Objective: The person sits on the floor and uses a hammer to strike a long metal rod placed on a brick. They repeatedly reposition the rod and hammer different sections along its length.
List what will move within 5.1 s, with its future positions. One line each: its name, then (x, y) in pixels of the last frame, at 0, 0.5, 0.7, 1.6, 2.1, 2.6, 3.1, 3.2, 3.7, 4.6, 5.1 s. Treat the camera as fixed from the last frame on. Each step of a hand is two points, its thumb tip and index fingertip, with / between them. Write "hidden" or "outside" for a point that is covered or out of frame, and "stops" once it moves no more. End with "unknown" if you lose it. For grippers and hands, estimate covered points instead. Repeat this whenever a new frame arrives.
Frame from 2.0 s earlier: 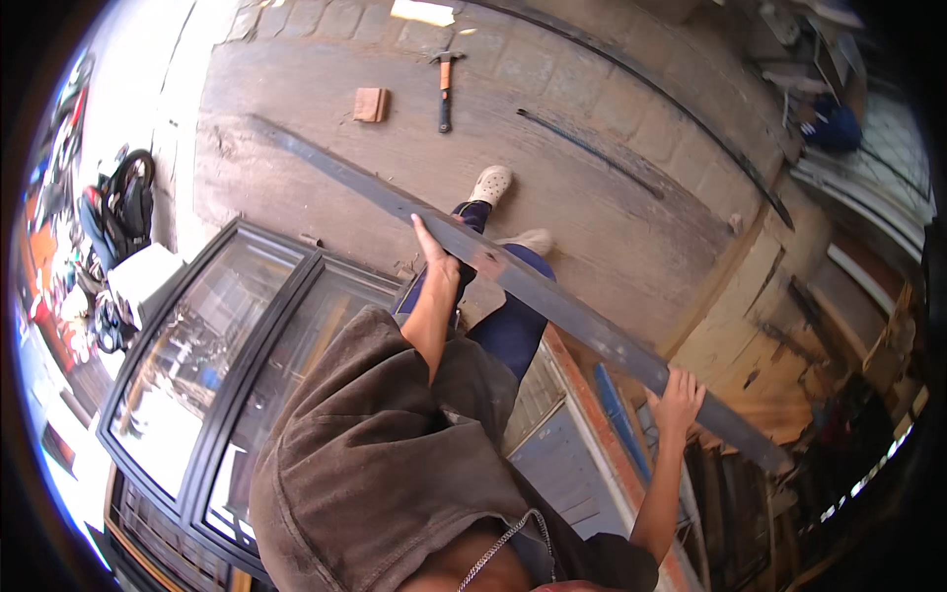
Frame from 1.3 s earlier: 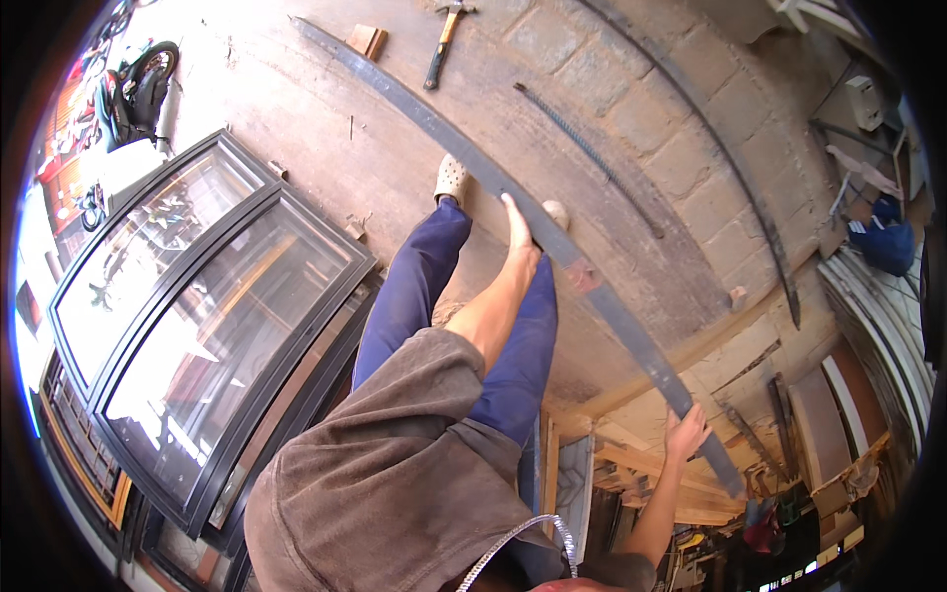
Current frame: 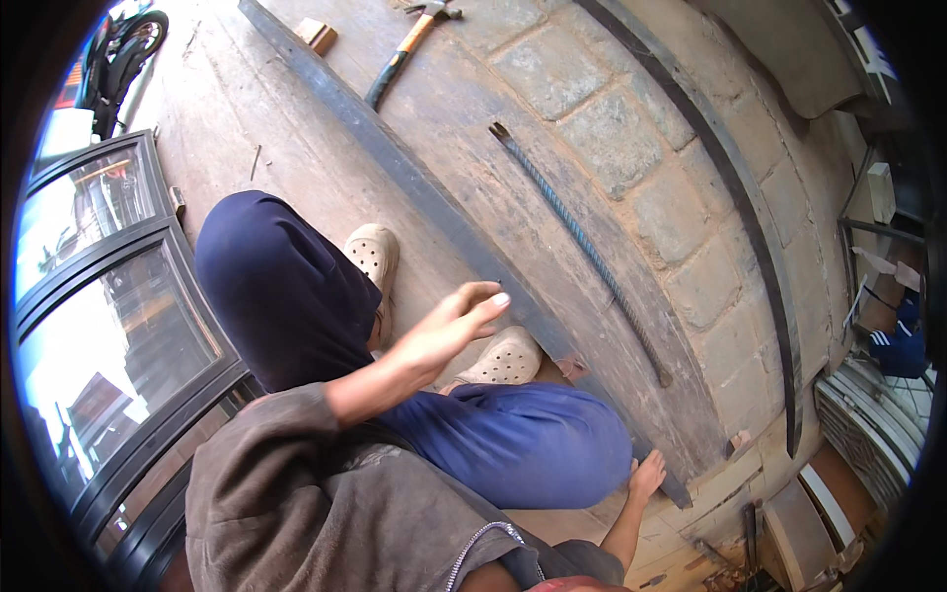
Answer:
long dark grey beam: (496, 278) (434, 218) (434, 218) (390, 137) (369, 125) (273, 55) (287, 57) stops
orange and black claw hammer: (404, 52) (404, 52) (404, 52) (404, 52) (404, 52) (415, 51) (451, 48) (429, 18) outside outside outside
left hand: (495, 294)/(495, 291) (223, 103)/(241, 108) (274, 83)/(295, 98) (340, 86)/(364, 105) (325, 79)/(330, 104) (279, 36)/(284, 31) (310, 17)/(308, 32) stops
right hand: (633, 461)/(653, 451) (706, 381)/(723, 362) (596, 265)/(613, 237) (510, 307)/(538, 288) (446, 151)/(466, 135) (402, 58)/(432, 51) (445, 42)/(463, 47) (426, 6)/(441, 17) outside outside outside

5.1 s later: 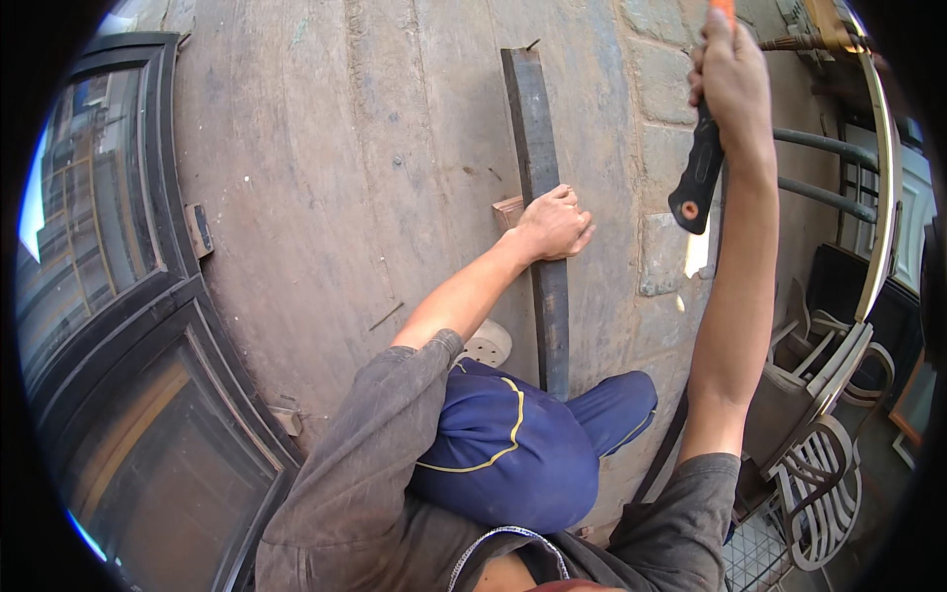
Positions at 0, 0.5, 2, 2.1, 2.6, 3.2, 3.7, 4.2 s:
orange and black claw hammer: (718, 74) (712, 77) (661, 88) (635, 119) (636, 108) (739, 63) (723, 40) (680, 17)
right hand: (705, 23)/(697, 52) (701, 46)/(691, 70) (638, 74)/(648, 98) (625, 91)/(633, 114) (627, 72)/(641, 93) (704, 17)/(706, 43) outside/(706, 31) outside/(663, 19)

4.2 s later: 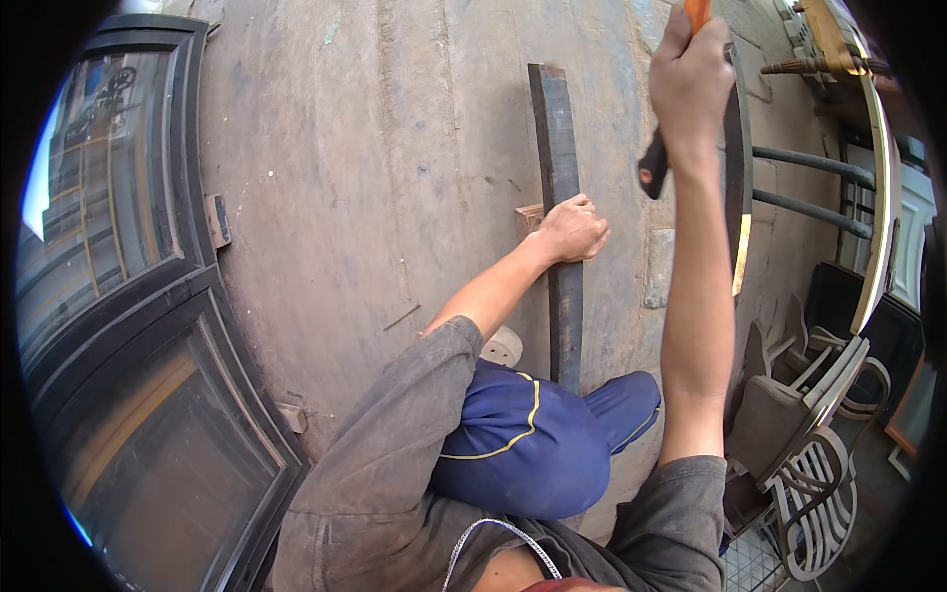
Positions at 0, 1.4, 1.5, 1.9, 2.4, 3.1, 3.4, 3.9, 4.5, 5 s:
long dark grey beam: (565, 284) (541, 418) (539, 424) (541, 424) (569, 416) (510, 331) (528, 347) (513, 332) (506, 294) (538, 288)
orange and black claw hammer: (690, 44) (569, 585) (550, 589) (519, 591) (552, 582) (607, 551) (602, 548) (594, 553) (593, 556) (610, 554)
left hand: (605, 236)/(591, 234) (530, 420)/(569, 421) (530, 413)/(566, 414) (539, 406)/(565, 415) (588, 238)/(618, 270) (457, 64)/(519, 66) (470, 284)/(507, 251) (496, 153)/(473, 142) (508, 28)/(486, 24) (580, 62)/(544, 20)
right hand: (663, 22)/(674, 46) (571, 583)/(559, 582) (549, 587)/(538, 586) (517, 591)/(508, 589) (550, 581)/(543, 580) (601, 553)/(590, 551) (598, 550)/(588, 549) (591, 553)/(581, 552) (591, 555)/(579, 556) (604, 553)/(603, 553)

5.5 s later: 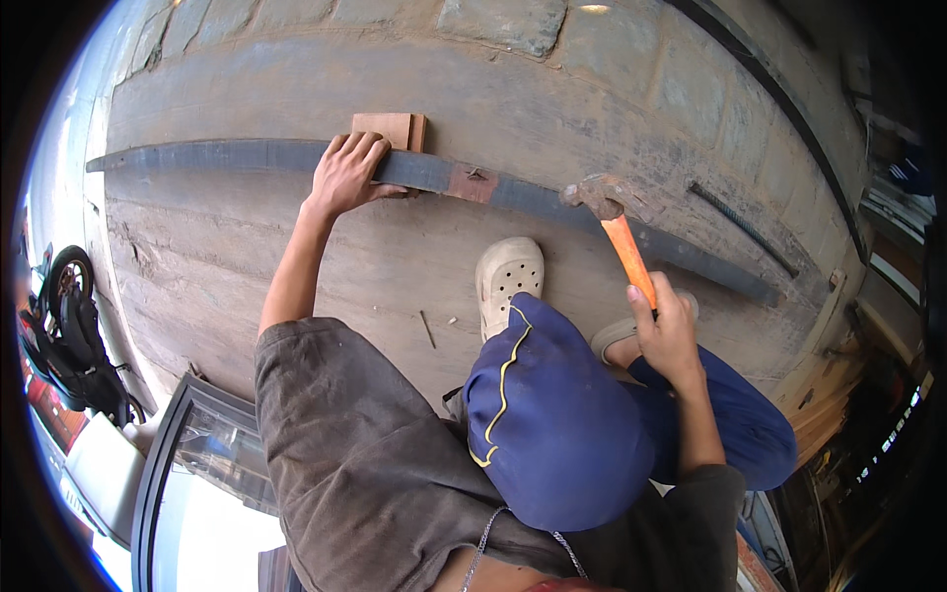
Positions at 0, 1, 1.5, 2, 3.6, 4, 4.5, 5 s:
long dark grey beam: (471, 182) (442, 158) (444, 157) (448, 156) (469, 168) (467, 168) (473, 166) (482, 160)
orange and black claw hammer: (639, 277) (522, 195) (585, 154) (622, 150) (672, 202) (651, 171) (685, 179) (621, 206)
left hand: (402, 188)/(385, 141) (343, 103)/(335, 119) (360, 102)/(359, 119) (361, 100)/(357, 118) (409, 182)/(393, 142) (409, 184)/(392, 139) (409, 179)/(396, 136) (415, 178)/(402, 131)
right hand: (634, 289)/(641, 289) (522, 206)/(540, 215) (560, 169)/(562, 190) (595, 156)/(573, 167) (628, 213)/(621, 226) (641, 187)/(628, 202) (647, 176)/(623, 190) (599, 213)/(583, 202)

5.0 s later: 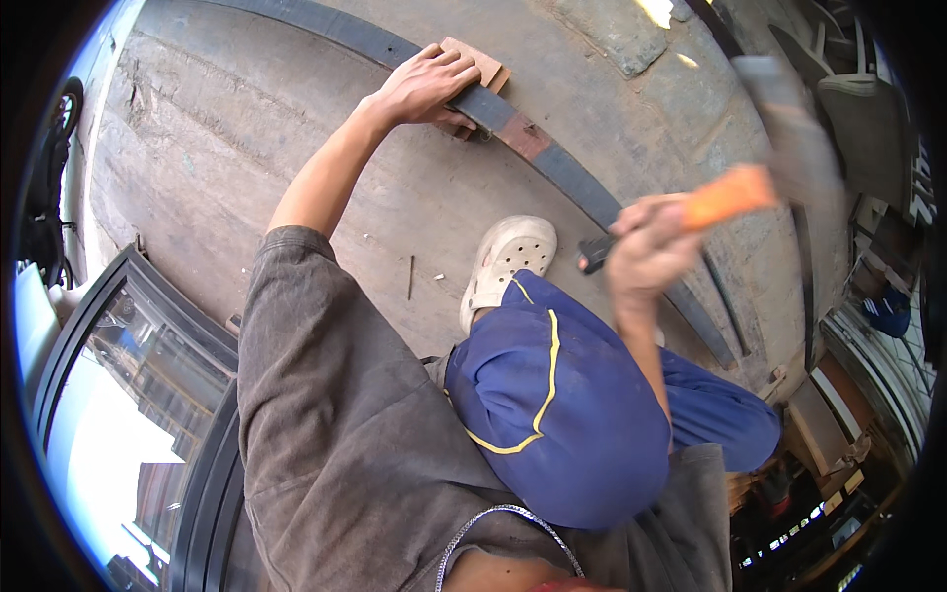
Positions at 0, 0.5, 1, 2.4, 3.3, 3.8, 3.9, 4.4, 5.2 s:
long dark grey beam: (522, 138) (528, 133) (506, 126) (622, 264) (604, 259) (603, 251) (606, 249) (613, 239) (609, 239)
orange and black claw hammer: (688, 212) (624, 207) (559, 200) (687, 427) (692, 400) (691, 428) (702, 439) (706, 428) (703, 405)
left hand: (462, 124)/(473, 76) (465, 111)/(476, 66) (456, 118)/(465, 71) (567, 229)/(591, 203) (550, 214)/(584, 193) (552, 209)/(583, 186) (553, 208)/(583, 185) stops
right hand: (675, 209)/(652, 198) (606, 191)/(609, 198) (547, 210)/(565, 217) (700, 426)/(688, 421) (700, 402)/(684, 408) (701, 421)/(687, 425) (713, 434)/(700, 434) (718, 423)/(703, 424) (710, 402)/(694, 407)

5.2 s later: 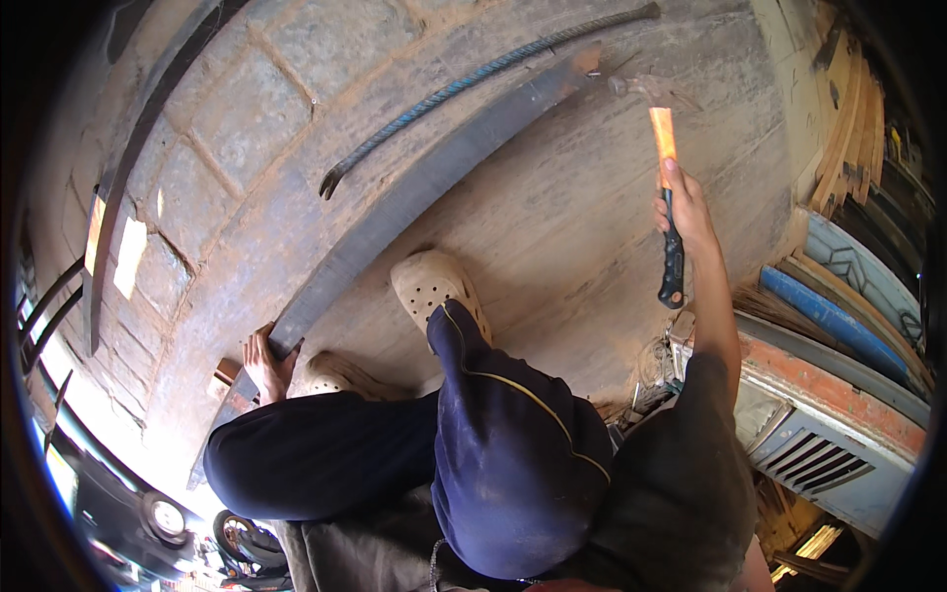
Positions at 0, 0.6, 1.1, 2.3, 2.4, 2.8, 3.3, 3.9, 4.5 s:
long dark grey beam: (360, 246) (357, 256) (366, 267) (357, 259) (356, 258) (356, 252) (355, 245) (355, 257) (358, 255)
orange and black claw hammer: (669, 175) (666, 169) (752, 198) (760, 218) (733, 209) (740, 228) (678, 222) (626, 223) (620, 213)
right hand: (671, 159)/(661, 191) (673, 161)/(658, 184) (765, 186)/(738, 192) (767, 204)/(741, 206) (734, 192)/(712, 196) (751, 215)/(727, 225) (690, 205)/(668, 224) (633, 205)/(619, 224) (617, 204)/(620, 216)

